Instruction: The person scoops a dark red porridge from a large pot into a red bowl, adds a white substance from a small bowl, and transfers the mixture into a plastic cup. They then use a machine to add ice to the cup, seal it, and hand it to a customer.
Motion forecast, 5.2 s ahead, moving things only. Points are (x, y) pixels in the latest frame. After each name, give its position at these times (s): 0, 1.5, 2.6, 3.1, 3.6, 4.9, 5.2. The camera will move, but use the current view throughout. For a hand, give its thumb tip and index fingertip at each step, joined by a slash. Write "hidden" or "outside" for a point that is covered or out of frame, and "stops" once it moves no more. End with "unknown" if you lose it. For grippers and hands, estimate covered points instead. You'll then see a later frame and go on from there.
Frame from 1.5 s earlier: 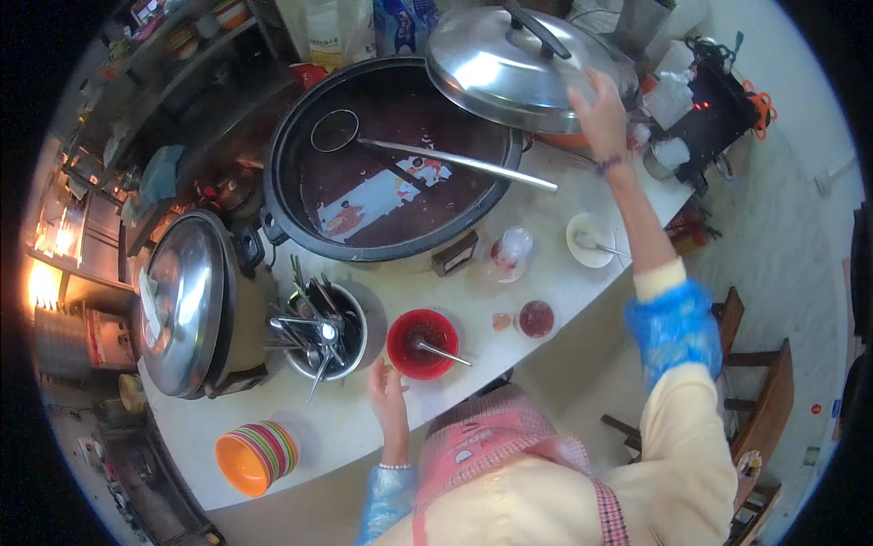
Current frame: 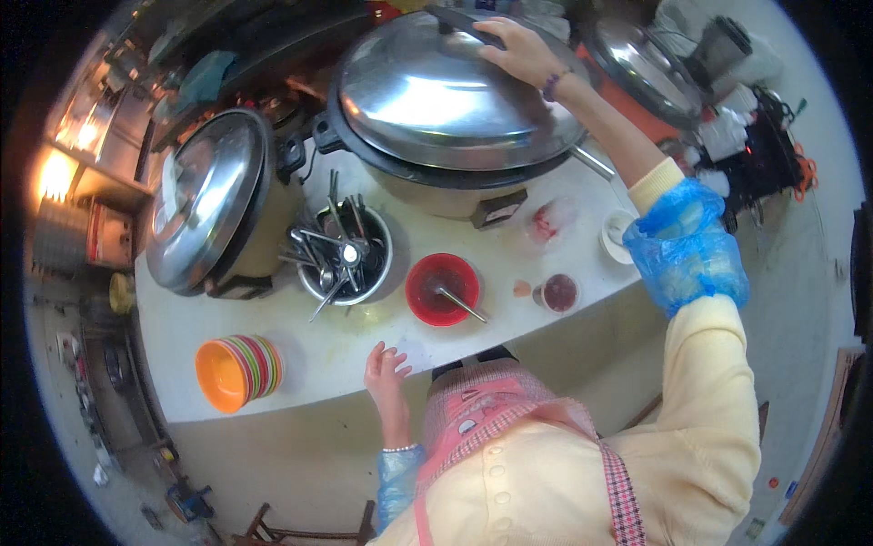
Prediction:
large domed steel pot lid: (457, 93) (521, 64) stops
small metal spoon: (621, 239) (617, 243) (576, 281) (624, 241) (622, 234) stops
plastic cup of dark red porridge: (558, 292) (558, 292) (558, 292) (558, 292) (558, 292) (766, 239) (782, 205)
left hand: (390, 354)/(385, 345) (523, 350)/(510, 340) (505, 351)/(497, 342) (506, 346)/(497, 336) (506, 339)/(498, 330) (679, 279)/(671, 273) (706, 267)/(700, 264)
right hand: (481, 47)/(476, 24) (652, 252)/(645, 249) (618, 299)/(610, 292) (654, 264)/(646, 254) (563, 319)/(572, 269) (755, 249)/(768, 221) (773, 209)/(784, 192)

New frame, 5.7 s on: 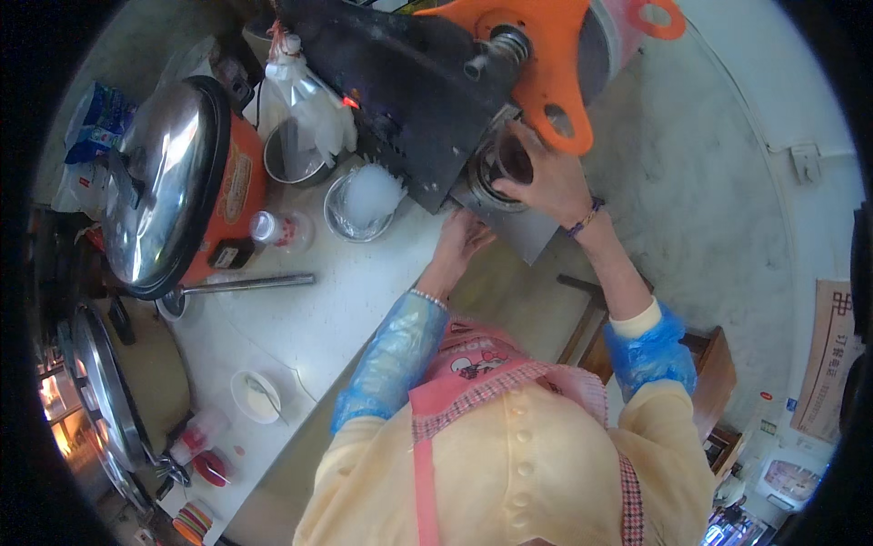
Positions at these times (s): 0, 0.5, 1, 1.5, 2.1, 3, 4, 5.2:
plastic cup of dark red porridge: (510, 158) (498, 172) (505, 168) stops
sliding metal cup tray: (511, 212) (511, 212) (511, 212) (514, 193) (481, 168) (539, 135) (539, 135) hidden
roll of red printed sealing film: (607, 41) (607, 41) (607, 41) (607, 41) (607, 41) (607, 41) (497, 23) (558, 9)
left hand: (474, 205)/(484, 201) (474, 165)/(491, 160) (464, 187)/(479, 180) (447, 221)/(460, 212) (346, 239)/(346, 223) outside outside outside
right hand: (500, 180)/(516, 119) (489, 206)/(500, 145) (584, 218)/(576, 219) (544, 223)/(535, 233) (488, 173)/(482, 183) (601, 79)/(595, 58) outside unknown

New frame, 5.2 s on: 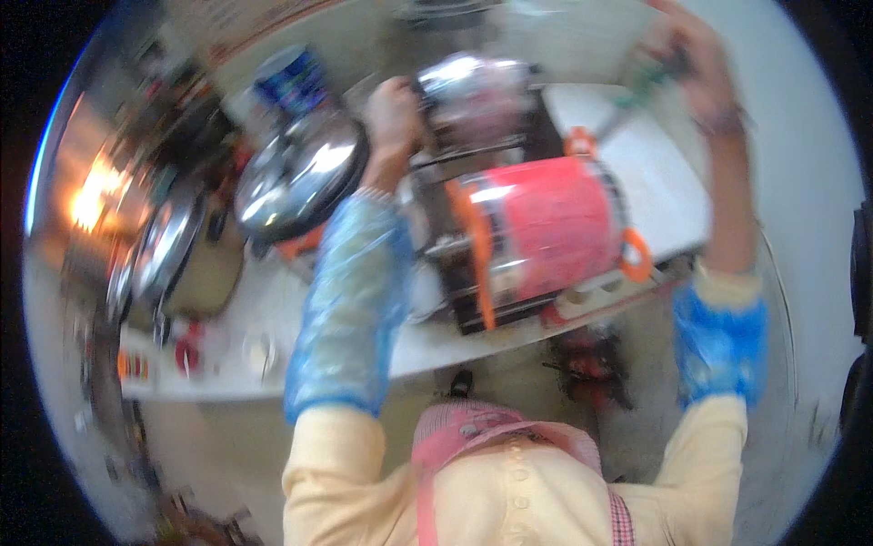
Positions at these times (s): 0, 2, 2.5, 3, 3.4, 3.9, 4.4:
sliding metal cup tray: hidden (535, 311) (518, 354) stops
sealer lever with green grip: (634, 98) (562, 86) (562, 86) (562, 86) (562, 86) (562, 86) hidden
thin clear plastic bag: hidden (434, 207) (415, 220) (402, 245) (392, 235) (379, 242) (415, 259)
bundle of thin plastic bags: hidden (424, 187) (408, 203) (397, 225) (388, 217) (382, 216) (395, 220)
left hand: (405, 89)/(412, 85) (434, 219)/(434, 218) (401, 239)/(400, 242) (384, 265)/(385, 266) (376, 258)/(373, 260) (365, 244)/(366, 246) (404, 300)/(390, 265)
right hand: (673, 30)/(649, 8) (549, 313)/(543, 307) (552, 397)/(555, 382) (449, 380)/(449, 382) (384, 260)/(380, 262) (384, 260)/(388, 265) (387, 317)/(399, 317)

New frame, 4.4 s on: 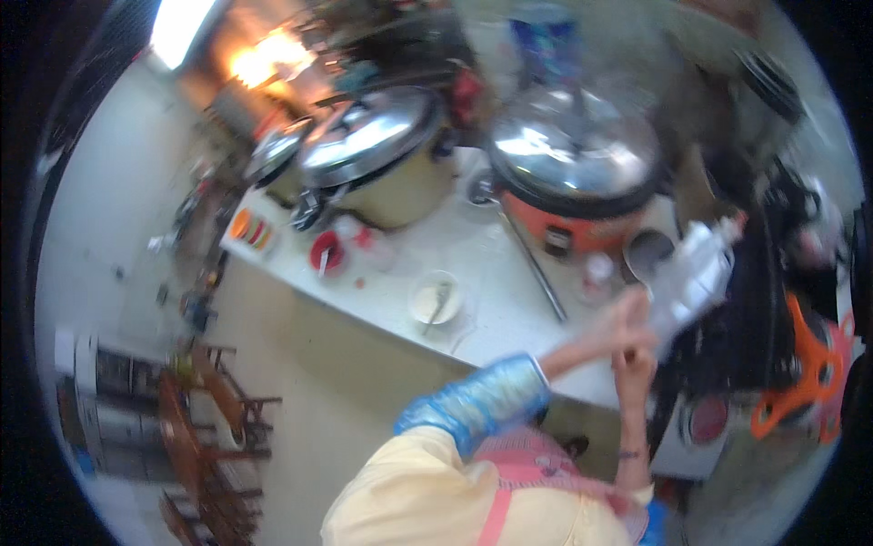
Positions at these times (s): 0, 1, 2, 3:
thin clear plastic bag: (671, 300) (585, 400) (594, 414) (612, 421)
bundle of thin plastic bags: (698, 266) (680, 280) stops
left hand: (645, 333)/(643, 290) (577, 370)/(574, 380) (586, 409)/(585, 406) (610, 431)/(609, 429)
right hand: (617, 339)/(625, 343) (632, 392)/(633, 384) (613, 420)/(610, 422) (608, 428)/(617, 433)

